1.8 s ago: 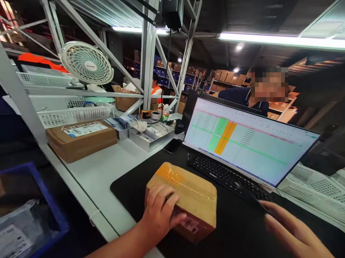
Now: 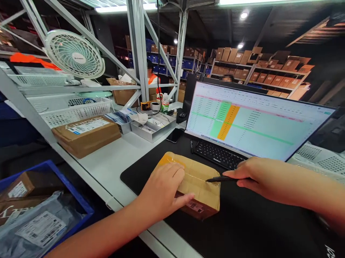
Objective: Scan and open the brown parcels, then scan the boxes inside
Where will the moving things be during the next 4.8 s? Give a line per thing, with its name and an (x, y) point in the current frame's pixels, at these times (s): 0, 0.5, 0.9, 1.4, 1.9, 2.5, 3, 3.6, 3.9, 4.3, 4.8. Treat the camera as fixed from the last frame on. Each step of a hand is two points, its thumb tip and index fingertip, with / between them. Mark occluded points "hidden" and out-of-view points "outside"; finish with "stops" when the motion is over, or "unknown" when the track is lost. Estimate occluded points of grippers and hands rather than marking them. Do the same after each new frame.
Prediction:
brown cardboard parcel with orange tape: (190, 186) (187, 183) (181, 187) (191, 189) (184, 184) (182, 177) (170, 171) stops
black utility knife: (206, 162) (216, 154) (211, 155) (217, 158) (241, 187) (240, 170) (195, 200) (182, 198) (185, 198) (178, 198) (210, 192)
left hand: (194, 193)/(183, 182) (202, 186)/(189, 177) unknown

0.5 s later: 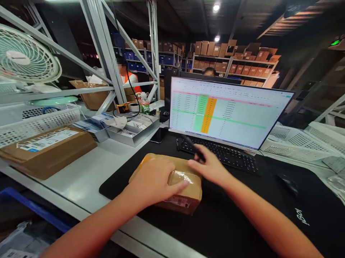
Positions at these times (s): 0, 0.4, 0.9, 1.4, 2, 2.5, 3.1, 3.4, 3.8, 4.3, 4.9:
brown cardboard parcel with orange tape: (170, 183) (164, 188) (173, 190) (169, 185) (166, 178) (153, 174) (152, 175) (152, 175) (153, 174) (152, 176) (149, 170)
black utility knife: (195, 149) (191, 151) (196, 153) (220, 178) (219, 161) (172, 202) (160, 202) (162, 202) (156, 203) (192, 189) (281, 179)
right hand: (192, 161)/(193, 147) (187, 163)/(185, 154) (193, 159)/(189, 152) (224, 178)/(212, 171) (225, 165)/(216, 157) (198, 200)/(185, 187) (193, 201)/(174, 189) (190, 199)/(174, 189) (188, 208)/(167, 194) (208, 193)/(197, 181) (278, 182)/(278, 175)

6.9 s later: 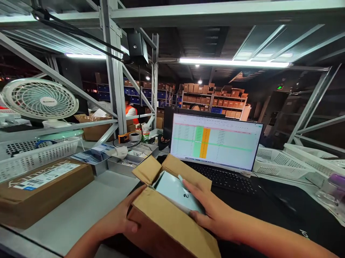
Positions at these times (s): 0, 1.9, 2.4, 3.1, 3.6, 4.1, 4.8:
brown cardboard parcel with orange tape: (172, 215) (206, 248) (109, 190) (102, 182) stops
light blue Sbeauty product box: (178, 193) (227, 202) (275, 161) (217, 190) (205, 182) (205, 190) (206, 190)
left hand: (135, 229)/(149, 190) outside/(173, 216) (130, 223)/(104, 205) (209, 214)/(200, 200) (205, 187)/(193, 177) (201, 188)/(193, 184) (205, 199)/(193, 185)
right hand: (191, 219)/(182, 183) (247, 212)/(236, 180) (296, 166)/(282, 161) (222, 217)/(212, 214) outside unknown

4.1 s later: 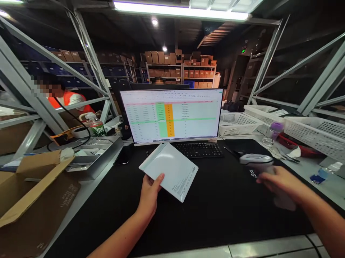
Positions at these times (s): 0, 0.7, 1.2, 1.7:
light blue Sbeauty product box: (169, 171) (169, 172) (178, 176) (179, 176)
left hand: (163, 171)/(158, 168) (167, 181)/(156, 170) (172, 190)/(160, 171) (173, 199)/(162, 171)

